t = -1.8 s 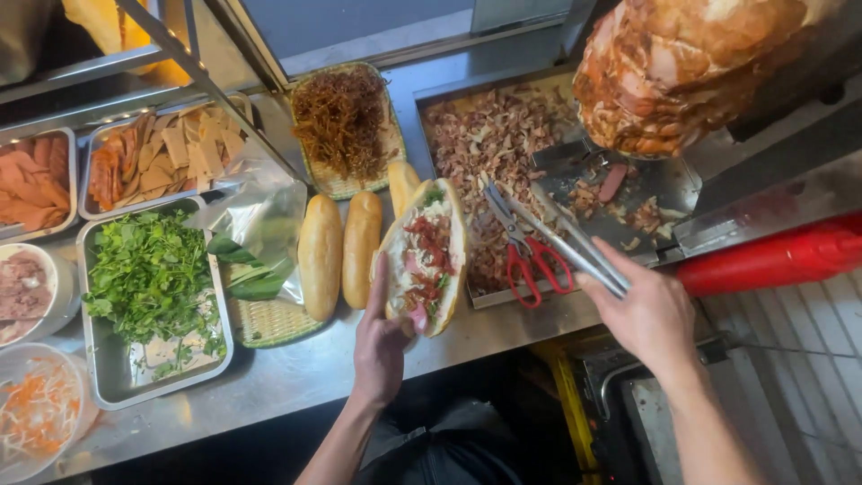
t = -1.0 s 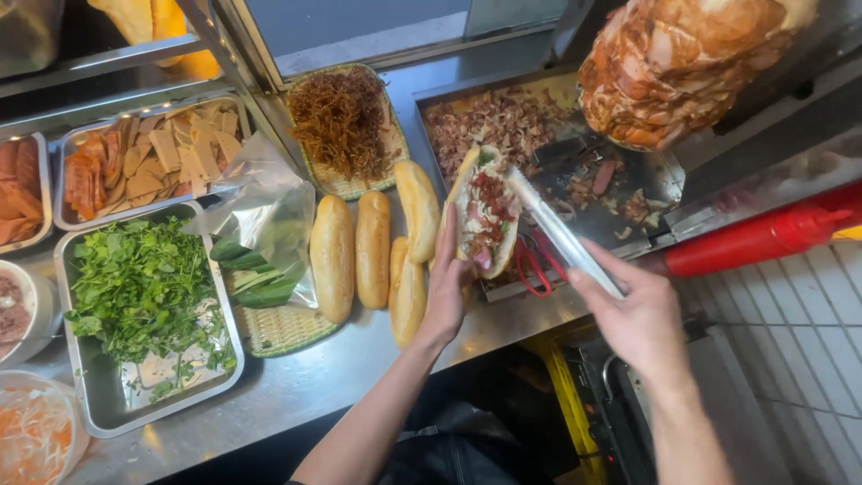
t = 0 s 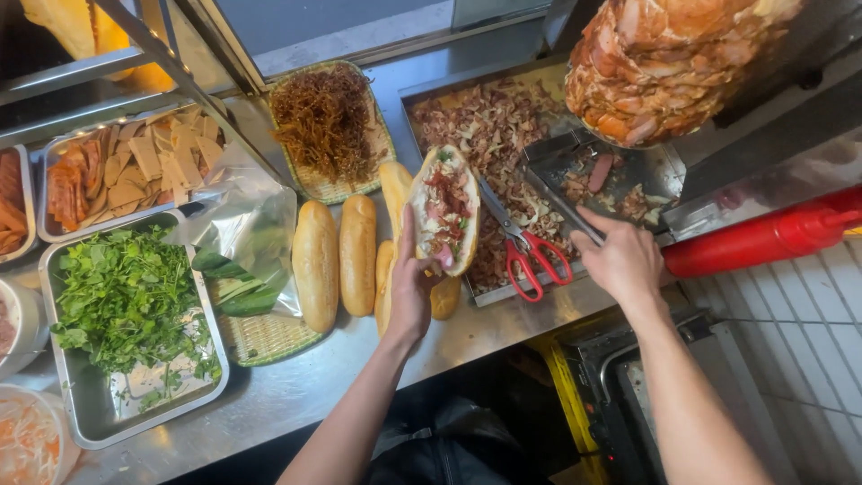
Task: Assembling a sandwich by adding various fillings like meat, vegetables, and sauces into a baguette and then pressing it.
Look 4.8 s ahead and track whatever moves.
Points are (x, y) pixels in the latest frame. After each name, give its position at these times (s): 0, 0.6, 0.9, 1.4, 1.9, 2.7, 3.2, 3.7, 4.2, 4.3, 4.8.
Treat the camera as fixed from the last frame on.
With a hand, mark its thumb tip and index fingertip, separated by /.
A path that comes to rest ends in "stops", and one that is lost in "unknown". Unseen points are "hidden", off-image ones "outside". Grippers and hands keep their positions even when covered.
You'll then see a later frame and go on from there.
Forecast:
filled baguette sandwich: (444, 212) (459, 216) (450, 227) (465, 226) (406, 249) outside outside outside outside outside outside
metal tongs: (562, 205) (512, 292) (581, 243) (607, 221) (516, 268) outside (8, 476) outside outside outside outside
left hand: (431, 265)/(405, 206) (446, 269)/(421, 213) (436, 279)/(411, 222) (455, 275)/(427, 220) (403, 317)/(365, 251) outside outside outside outside outside outside
right hand: (567, 240)/(572, 219) (528, 342)/(539, 290) (589, 288)/(605, 242) (620, 255)/(625, 220) (546, 315)/(540, 264) outside outside/(22, 459) outside outside outside outside

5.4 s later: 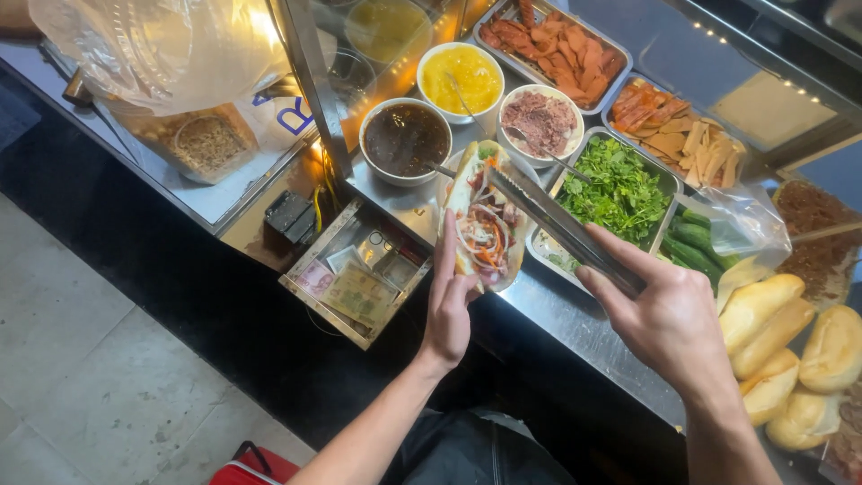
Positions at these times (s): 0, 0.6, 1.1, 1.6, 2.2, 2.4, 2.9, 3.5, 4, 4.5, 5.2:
filled baguette sandwich: (483, 216) (502, 215) (608, 243) (579, 243) (541, 201) (540, 197) (514, 201) (386, 225) (363, 207) (388, 154) (416, 138)
metal tongs: (566, 230) (607, 258) (644, 174) (618, 151) (574, 224) (574, 222) (652, 231) (589, 245) stops
sauce ladle with brown handle: (436, 167) (436, 167) (436, 167) (436, 167) (436, 167) (436, 167) (440, 167) (444, 167) (468, 113) (508, 88) (524, 84)
portion of pickled carrot and radish: (482, 232) (500, 226) (605, 252) (576, 253) (537, 211) (536, 208) (514, 208) (388, 229) (367, 210) (388, 157) (416, 138)
left hand: (471, 272)/(448, 210) (483, 269)/(460, 206) (588, 301)/(575, 224) (581, 224)/(583, 209) (502, 206)/(523, 179) (504, 208)/(518, 177) (497, 231)/(492, 180) (379, 282)/(366, 216) (348, 252)/(355, 198) (369, 186)/(376, 145) (384, 175)/(401, 123)
right hand: (581, 276)/(589, 227) (625, 316)/(630, 258) (613, 226)/(595, 210) (604, 228)/(578, 219) (584, 287)/(594, 243) (584, 281)/(589, 236) (659, 272)/(673, 232) (469, 179)/(480, 169) (510, 107)/(502, 105) (576, 85)/(564, 85) (634, 113)/(617, 101)

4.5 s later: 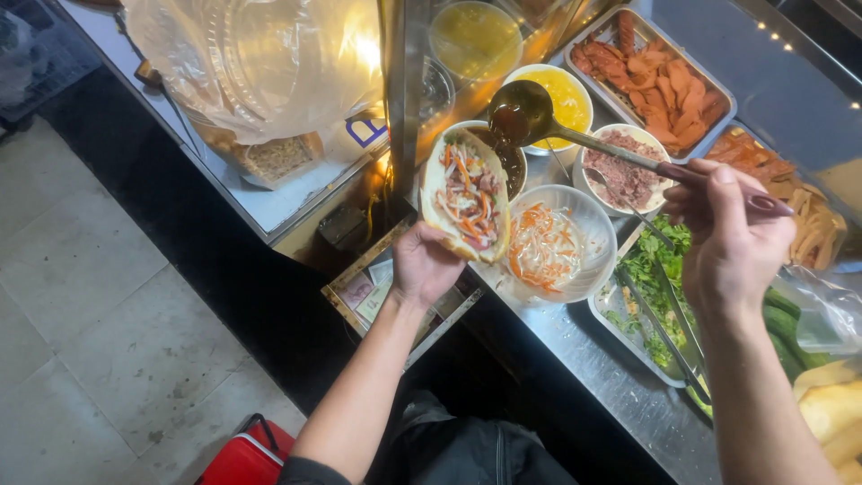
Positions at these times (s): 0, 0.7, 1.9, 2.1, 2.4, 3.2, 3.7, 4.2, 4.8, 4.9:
filled baguette sandwich: (466, 194) (512, 198) (463, 221) (477, 217) (481, 212) (492, 198) (516, 197) (526, 198) (574, 220) (583, 237)
metal tongs: (668, 327) (668, 327) (668, 327) (668, 327) (686, 302) (612, 284) (638, 254) (566, 260) (674, 302) (723, 317)
sauce ladle with brown handle: (626, 156) (660, 170) (530, 268) stops
portion of pickled carrot and radish: (466, 198) (512, 198) (463, 225) (476, 222) (478, 218) (490, 204) (514, 199) hidden hidden hidden
left hand: (443, 231)/(451, 178) (472, 239)/(494, 173) (425, 273)/(451, 213) (441, 262)/(462, 200) (443, 254)/(466, 202) (452, 226)/(476, 185) (480, 227)/(501, 180) (482, 210)/(517, 166) (556, 241)/(574, 194) (561, 251)/(585, 207)
right hand: (713, 171)/(694, 165) (799, 236)/(771, 209) (571, 284)/(575, 268) (656, 358)/(690, 346) (683, 347)/(714, 314) (615, 321)/(619, 297) (639, 321)/(654, 269) (568, 316)/(594, 268) (657, 377)/(698, 317) (706, 377)/(743, 338)

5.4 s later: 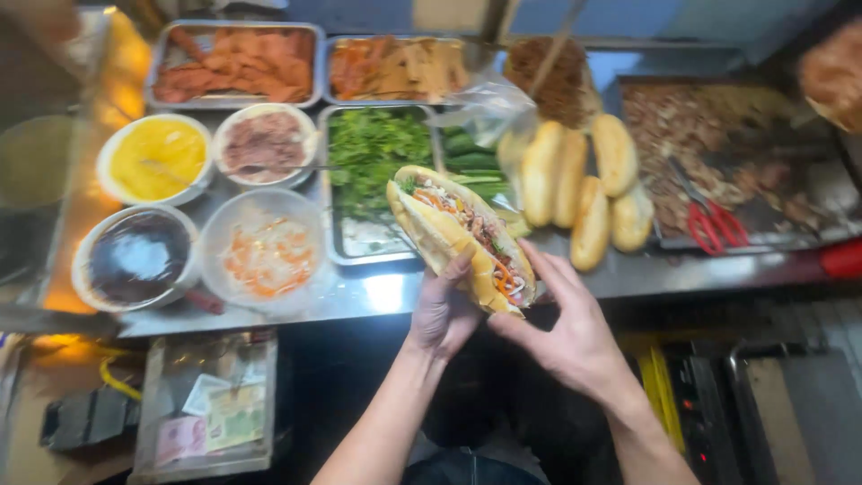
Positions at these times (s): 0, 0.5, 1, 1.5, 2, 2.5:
filled baguette sandwich: (461, 238) (843, 381) (851, 484) outside (776, 455) hidden
sandwich press lid with handle: hidden (825, 446) (825, 446) (838, 450) outside (790, 440)
left hand: (476, 246)/(469, 213) outside/(854, 365) outside (774, 419)/(772, 410) outside (710, 396)/(710, 402)
right hand: (489, 322)/(519, 240) (801, 439)/(847, 428) outside outside (772, 450)/(747, 453) (668, 439)/(646, 436)

